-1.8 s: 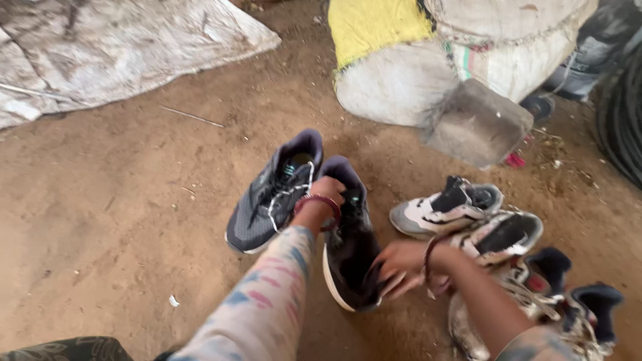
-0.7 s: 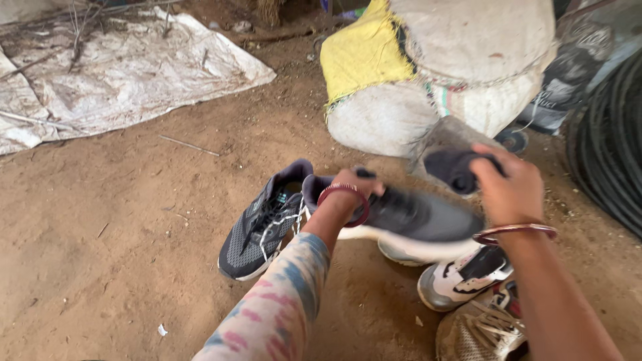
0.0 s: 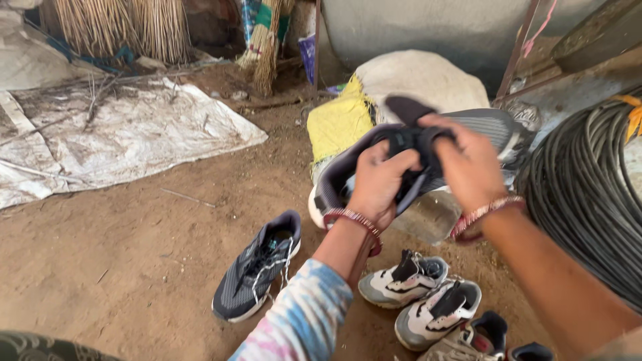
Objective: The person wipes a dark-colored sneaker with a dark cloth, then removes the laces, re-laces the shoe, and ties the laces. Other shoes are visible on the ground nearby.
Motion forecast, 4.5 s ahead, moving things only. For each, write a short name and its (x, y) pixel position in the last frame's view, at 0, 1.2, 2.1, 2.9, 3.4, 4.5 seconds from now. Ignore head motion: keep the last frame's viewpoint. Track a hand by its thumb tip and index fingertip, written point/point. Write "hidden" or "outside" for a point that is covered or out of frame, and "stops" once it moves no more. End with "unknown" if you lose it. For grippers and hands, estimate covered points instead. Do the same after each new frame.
dark sneaker with black laces and white sole: (416, 165) (421, 162) (401, 161) (400, 189) (379, 188) (400, 156)
dark cloth: (419, 125) (467, 113) (412, 160) (422, 165) (414, 165) (388, 174)
left hand: (416, 161)/(414, 158) (417, 158)/(415, 157) (398, 130)/(401, 129) (401, 185)/(408, 160) (388, 176)/(393, 159) (380, 140)/(383, 146)
right hand: (439, 140)/(425, 123) (485, 139)/(484, 111) (412, 184)/(411, 124) (424, 190)/(418, 128) (404, 185)/(418, 158) (377, 210)/(375, 157)

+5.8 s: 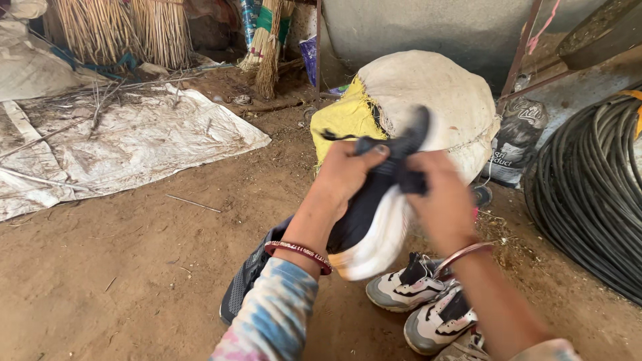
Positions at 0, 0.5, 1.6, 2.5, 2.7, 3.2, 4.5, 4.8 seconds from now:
dark sneaker with black laces and white sole: (379, 201) (394, 185) (417, 198) (452, 154) (447, 157) (447, 163) (343, 123) (374, 116)
dark cloth: (407, 172) (399, 177) (469, 138) hidden hidden hidden (436, 153) (432, 196)
left hand: (386, 151)/(388, 164) (384, 143)/(385, 155) (420, 168)/(412, 177) (384, 134)/(402, 140) (386, 141)/(409, 144) (430, 140)/(434, 138) (402, 151)/(388, 128) (425, 167)/(413, 141)
right hand: (406, 190)/(411, 163) (392, 173)/(405, 152) (478, 148)/(485, 118) (474, 160)/(452, 150) (484, 159)/(455, 152) (474, 165)/(443, 161) (387, 151)/(449, 133) (466, 148)/(477, 140)

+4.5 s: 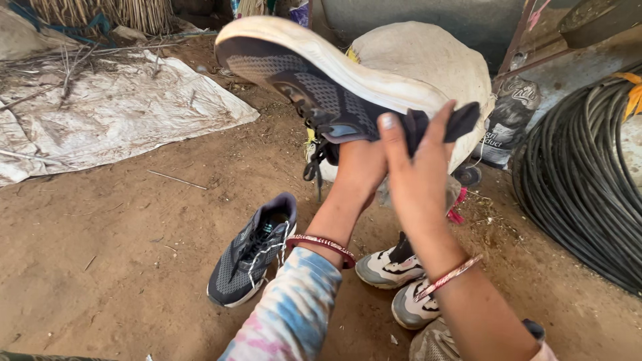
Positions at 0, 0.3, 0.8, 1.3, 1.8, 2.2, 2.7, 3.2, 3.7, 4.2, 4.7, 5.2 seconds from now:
dark sneaker with black laces and white sole: (341, 90) (375, 82) (420, 137) (475, 123) (419, 166) (413, 131) (394, 122) (403, 85) (411, 86) (458, 95) (436, 140) (435, 182)
dark cloth: (439, 124) (431, 171) (463, 169) (496, 168) (518, 62) (509, 111) (543, 85) (447, 179) (464, 165) (510, 178) (539, 178) (503, 135)
left hand: (404, 122)/(388, 96) (428, 140)/(416, 111) (398, 132)/(412, 117) (462, 127)/(450, 125) (412, 109)/(417, 107) (358, 80)/(373, 80) (346, 66)/(356, 61) (327, 18)/(346, 10) (335, 51)/(352, 42) (368, 48)/(400, 41) (335, 129)/(348, 129) (450, 211)/(421, 118)
right hand: (388, 122)/(454, 104) (472, 120)/(481, 112) (471, 118)/(427, 106) (540, 112)/(489, 100) (480, 85)/(503, 39) (492, 116)/(512, 81) (530, 63)/(565, 27) (439, 182)/(464, 144) (451, 151)/(496, 119) (543, 147)/(508, 129) (547, 155)/(545, 146) (471, 132)/(513, 96)

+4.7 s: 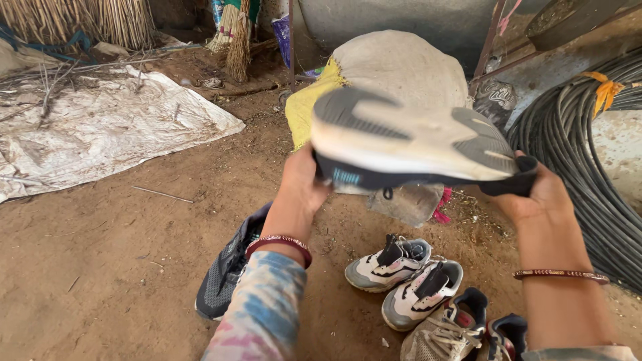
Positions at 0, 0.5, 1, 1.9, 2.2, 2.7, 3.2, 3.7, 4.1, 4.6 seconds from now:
dark sneaker with black laces and white sole: (413, 145) (412, 186) (397, 194) (358, 178) (389, 201) (357, 193) (382, 206) (396, 207) (383, 203) (396, 225)
dark cloth: (514, 178) (473, 139) (431, 127) (362, 133) (429, 107) (364, 158) (431, 112) (472, 103) (443, 83) (487, 97)
left hand: (316, 139)/(329, 138) (427, 214)/(396, 125) (407, 181)/(391, 108) (329, 121)/(335, 102) (357, 140)/(380, 146) (333, 126)/(351, 116) (354, 139)/(374, 138) (359, 145)/(388, 147) (363, 137)/(371, 117) (393, 166)/(392, 131)
right hand: (520, 156)/(517, 148) (442, 138)/(480, 102) (439, 96)/(466, 65) (357, 160)/(347, 118) (429, 123)/(428, 104) (368, 172)/(361, 155) (424, 128)/(424, 102) (473, 115)/(486, 90) (430, 112)/(453, 60) (480, 84)/(480, 71)

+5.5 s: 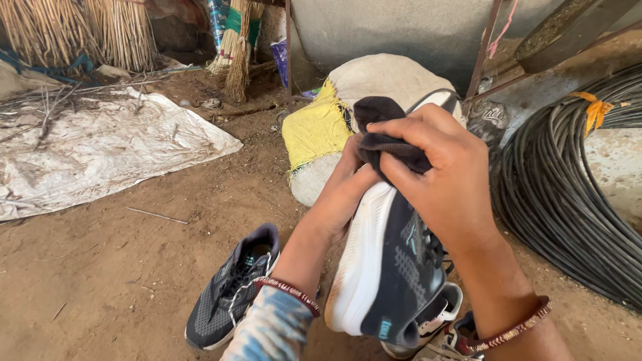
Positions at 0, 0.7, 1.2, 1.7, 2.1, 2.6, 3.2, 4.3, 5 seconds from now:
dark sneaker with black laces and white sole: (393, 236) (412, 229) (398, 229) (386, 186) (389, 188) (338, 164) (346, 149) (313, 176) (325, 192)
dark cloth: (387, 135) (496, 147) (459, 154) (439, 165) (447, 181) (411, 196) (477, 157) (406, 166) (348, 225)
left hand: (395, 163)/(384, 131) (355, 164)/(397, 166) (409, 153)/(389, 138) (360, 102)/(345, 98) (375, 109)/(363, 98) (280, 81)/(277, 82) (242, 112)/(254, 114) (270, 114)/(247, 125) (306, 138)/(276, 143)
right hand: (402, 156)/(393, 132) (492, 144)/(475, 121) (442, 158)/(451, 119) (432, 175)/(430, 154) (436, 170)/(436, 150) (398, 200)/(387, 186) (461, 152)/(447, 133) (402, 163)/(390, 134) (346, 242)/(341, 226)

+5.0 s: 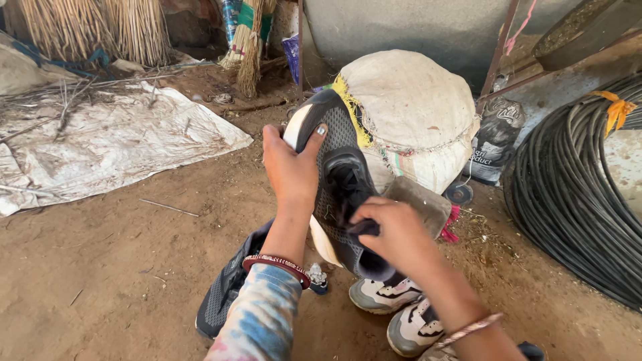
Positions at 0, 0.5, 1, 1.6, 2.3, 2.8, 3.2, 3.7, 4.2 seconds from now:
dark sneaker with black laces and white sole: (339, 186) (384, 193) (351, 191) (331, 186) (330, 201) (323, 204) (333, 264) (334, 284) (327, 287)
dark cloth: (361, 221) (365, 173) (406, 180) (346, 235) (368, 214) (349, 259) (407, 232) hidden hidden
left hand: (322, 129)/(290, 135) (365, 133)/(338, 129) (350, 130)/(317, 122) (336, 129)/(299, 121) (333, 138)/(300, 132) (302, 155)/(278, 160) (305, 213)/(291, 218) (332, 229)/(315, 221) (332, 269)/(332, 263)
right hand: (359, 238)/(354, 221) (371, 208)/(369, 152) (405, 199)/(405, 171) (352, 239)/(343, 222) (372, 218)/(367, 200) (345, 266)/(335, 252) (410, 248)/(415, 220) (352, 286)/(346, 266) (348, 293)/(338, 275)

